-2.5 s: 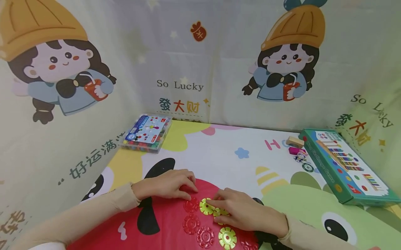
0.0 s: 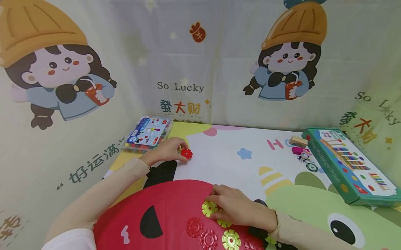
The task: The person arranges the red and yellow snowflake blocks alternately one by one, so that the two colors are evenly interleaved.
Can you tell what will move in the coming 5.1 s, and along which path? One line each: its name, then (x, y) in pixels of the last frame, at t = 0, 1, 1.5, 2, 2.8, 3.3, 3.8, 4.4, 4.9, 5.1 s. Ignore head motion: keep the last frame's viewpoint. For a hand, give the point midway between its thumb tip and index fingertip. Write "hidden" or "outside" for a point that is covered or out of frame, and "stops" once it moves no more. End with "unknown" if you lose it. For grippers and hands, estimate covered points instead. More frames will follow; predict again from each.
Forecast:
yellow snowflake block: (210, 208) (210, 211) (206, 167) (197, 158) stops
red snowflake block: (195, 226) (195, 226) (195, 226) (195, 226) (195, 226) (196, 225) (198, 228) (199, 229) (209, 171) (212, 158)
left hand: (186, 157) (184, 158) (185, 159) (185, 159) (200, 159) stops
right hand: (207, 214) (204, 217) (202, 171) (195, 159) (187, 240) (190, 233) (195, 234) (193, 238) (205, 177) (209, 161)

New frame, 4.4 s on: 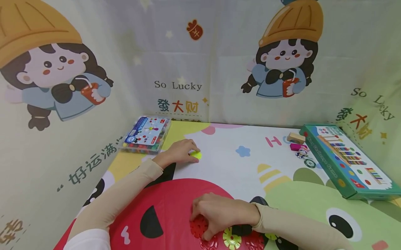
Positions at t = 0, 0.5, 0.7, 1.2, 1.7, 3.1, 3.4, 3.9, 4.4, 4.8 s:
red snowflake block: (199, 226) (208, 168) (211, 156) (208, 157) (208, 157) (209, 157) (208, 157) (208, 157) hidden hidden
yellow snowflake block: (225, 217) (225, 217) (225, 217) (225, 217) (225, 216) (225, 161) (221, 157) stops
red snowflake block: (209, 242) (209, 242) (209, 242) (209, 242) (209, 242) (209, 242) (209, 242) (209, 242) (210, 239) (214, 228)
left hand: (199, 158) (199, 158) (199, 158) (199, 158) (208, 158) (210, 160) (210, 160) (212, 159) (222, 161) (222, 161)
right hand: (193, 235) (204, 174) (208, 159) (207, 160) (219, 220) (222, 165) (218, 160) (216, 164) outside (209, 234)

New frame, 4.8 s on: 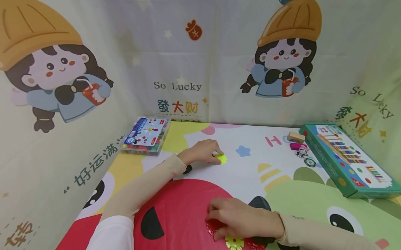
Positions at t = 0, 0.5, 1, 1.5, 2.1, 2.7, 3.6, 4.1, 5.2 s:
red snowflake block: (215, 228) (220, 213) (221, 214) (236, 162) (234, 159) stops
yellow snowflake block: (271, 238) (271, 238) (271, 238) (271, 238) (271, 238) (268, 224) (273, 229) (268, 196) (247, 161)
left hand: (222, 161) (222, 161) (222, 160) (222, 161) (223, 160) (237, 161) stops
right hand: (210, 234) (217, 219) (217, 221) (232, 168) (234, 164) (256, 226) (267, 236) (264, 201) (245, 171)

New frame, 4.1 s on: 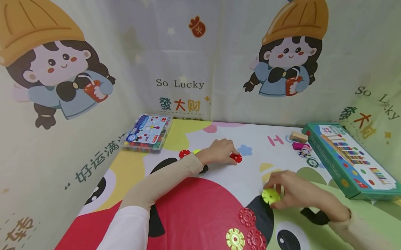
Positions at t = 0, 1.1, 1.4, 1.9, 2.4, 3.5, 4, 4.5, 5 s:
yellow snowflake block: (271, 196) (249, 160) stops
red snowflake block: (247, 217) (247, 217) (247, 217) (244, 219) (248, 205) (263, 163) stops
left hand: (239, 160) (239, 161) (246, 162) stops
right hand: (266, 201) (246, 170) (248, 224) (239, 225) (244, 212) (260, 170) (261, 164) (234, 235) (233, 245)

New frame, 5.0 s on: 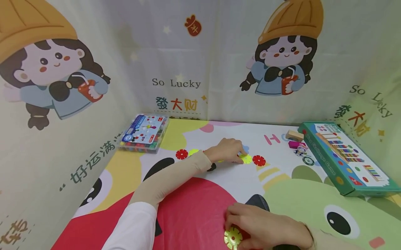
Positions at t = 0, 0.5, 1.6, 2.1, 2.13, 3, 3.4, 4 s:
yellow snowflake block: (233, 238) (235, 239) (239, 221) (253, 190) (256, 186) (273, 162) stops
red snowflake block: (254, 237) (254, 237) (254, 237) (254, 237) (254, 237) (254, 237) (254, 237) (261, 227)
left hand: (246, 161) (261, 161) (262, 162) (263, 162) (263, 162) (262, 162) (267, 160) (275, 164)
right hand: (230, 245) (230, 248) (235, 230) (253, 193) (256, 189) (274, 161) (253, 220) (251, 237)

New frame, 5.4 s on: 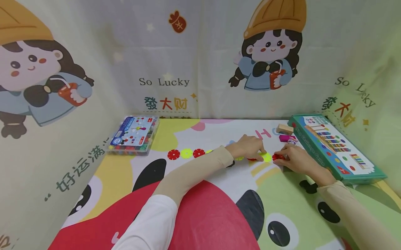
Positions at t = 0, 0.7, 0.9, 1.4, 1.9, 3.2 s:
left hand: (267, 159) (280, 161) stops
right hand: (277, 159) (262, 242) (260, 249) outside outside outside

